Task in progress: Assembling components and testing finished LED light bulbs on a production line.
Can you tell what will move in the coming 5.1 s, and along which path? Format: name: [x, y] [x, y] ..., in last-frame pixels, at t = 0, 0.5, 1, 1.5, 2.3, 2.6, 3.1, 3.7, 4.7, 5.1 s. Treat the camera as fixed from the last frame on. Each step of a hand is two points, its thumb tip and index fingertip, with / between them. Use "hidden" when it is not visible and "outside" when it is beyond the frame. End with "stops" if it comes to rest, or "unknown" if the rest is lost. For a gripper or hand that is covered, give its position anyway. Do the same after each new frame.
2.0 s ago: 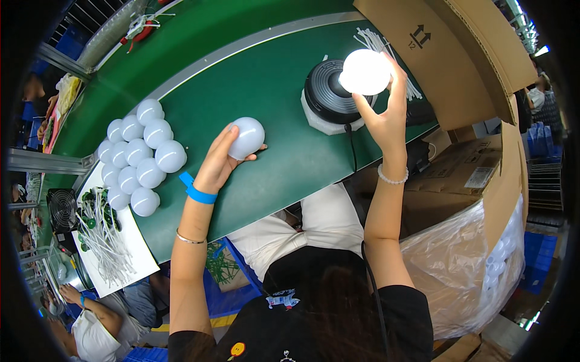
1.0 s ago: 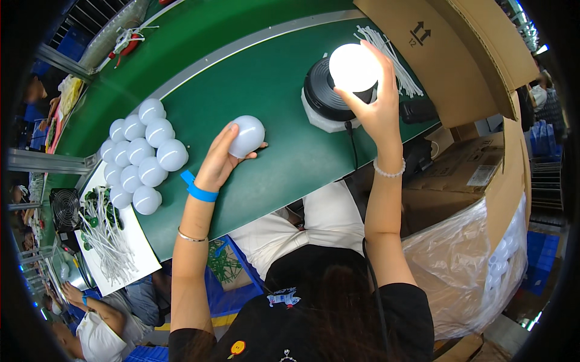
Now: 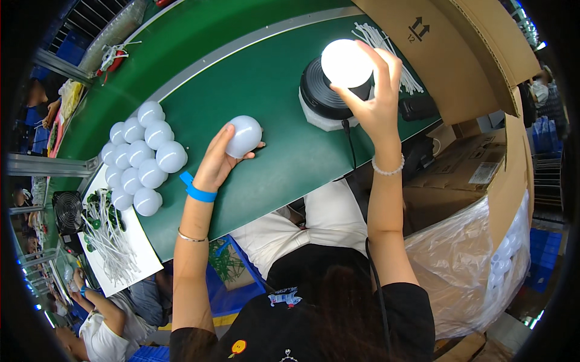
white LED bulb: [346, 63] [363, 62] [350, 57] [355, 70] [348, 69] [346, 57] [360, 65] [238, 171] [167, 197] [166, 198]
white LED bulb: [243, 136] [243, 136] [243, 135] [243, 135] [243, 136] [243, 137] [246, 136] [245, 212] [185, 233] [264, 179]
right hand: [338, 86]/[364, 46] [345, 81]/[377, 44] [330, 75]/[366, 35] [347, 91]/[374, 53] [340, 94]/[364, 50] [325, 76]/[366, 40] [329, 79]/[384, 52] [249, 184]/[228, 162] [190, 215]/[167, 197] [267, 203]/[256, 137]

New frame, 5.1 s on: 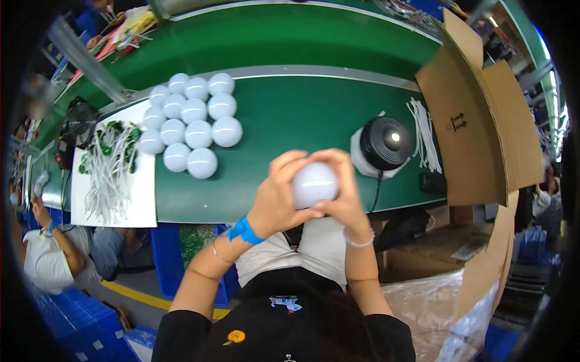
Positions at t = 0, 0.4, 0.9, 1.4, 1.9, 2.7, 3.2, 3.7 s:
white LED bulb: [314, 186] [414, 137] [411, 128] [403, 127] [412, 136] [410, 140] [409, 127] [398, 126]
left hand: [326, 212]/[303, 158] [360, 167]/[355, 127] [355, 161]/[358, 133] unknown
right hand: [309, 206]/[321, 152] [409, 144]/[427, 126] [400, 140]/[421, 119] [386, 140]/[416, 114] [397, 150]/[428, 127] [395, 150]/[428, 127] [388, 133]/[424, 114] [384, 141]/[414, 117]

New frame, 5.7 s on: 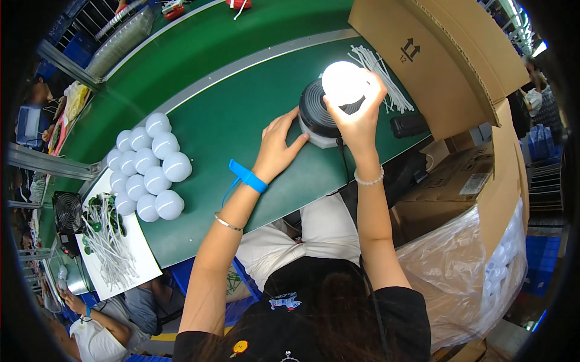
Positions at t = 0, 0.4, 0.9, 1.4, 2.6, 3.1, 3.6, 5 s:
white LED bulb: [344, 83] [343, 100] [254, 190] [145, 246] [137, 226] stops
right hand: [326, 100]/[366, 71] [325, 111]/[368, 93] [274, 191]/[269, 166] [277, 186]/[271, 170] [367, 222]/[366, 222] [363, 223]/[361, 225] unknown

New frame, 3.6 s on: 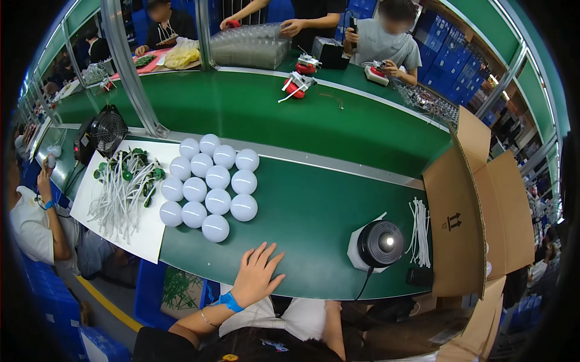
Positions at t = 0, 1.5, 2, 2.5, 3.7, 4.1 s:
left hand: [283, 276]/[282, 255] [265, 100]/[263, 64] [297, 276]/[299, 263] [299, 276]/[301, 264] [332, 340]/[344, 333] [333, 343]/[342, 334]

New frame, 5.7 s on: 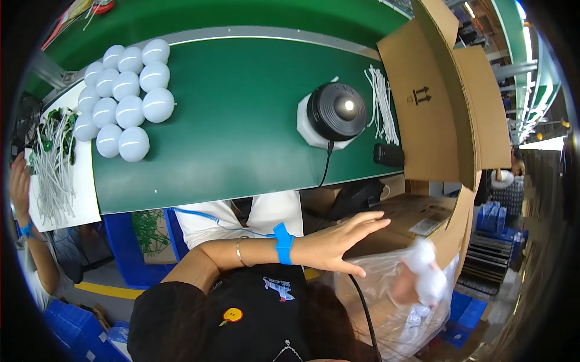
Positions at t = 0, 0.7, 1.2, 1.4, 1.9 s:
white LED bulb: [420, 256] [242, 155] [249, 153] [250, 151] [247, 149]
white LED bulb: [431, 285] [384, 157] [369, 109] [376, 106] [366, 96]
left hand: [361, 275]/[388, 222] [255, 164]/[236, 134] [267, 169]/[241, 134] [270, 171]/[242, 129] [266, 171]/[232, 120]
right hand: [434, 308]/[433, 265] [364, 160]/[412, 142] [346, 122]/[383, 94] [358, 115]/[394, 90] [348, 108]/[378, 80]

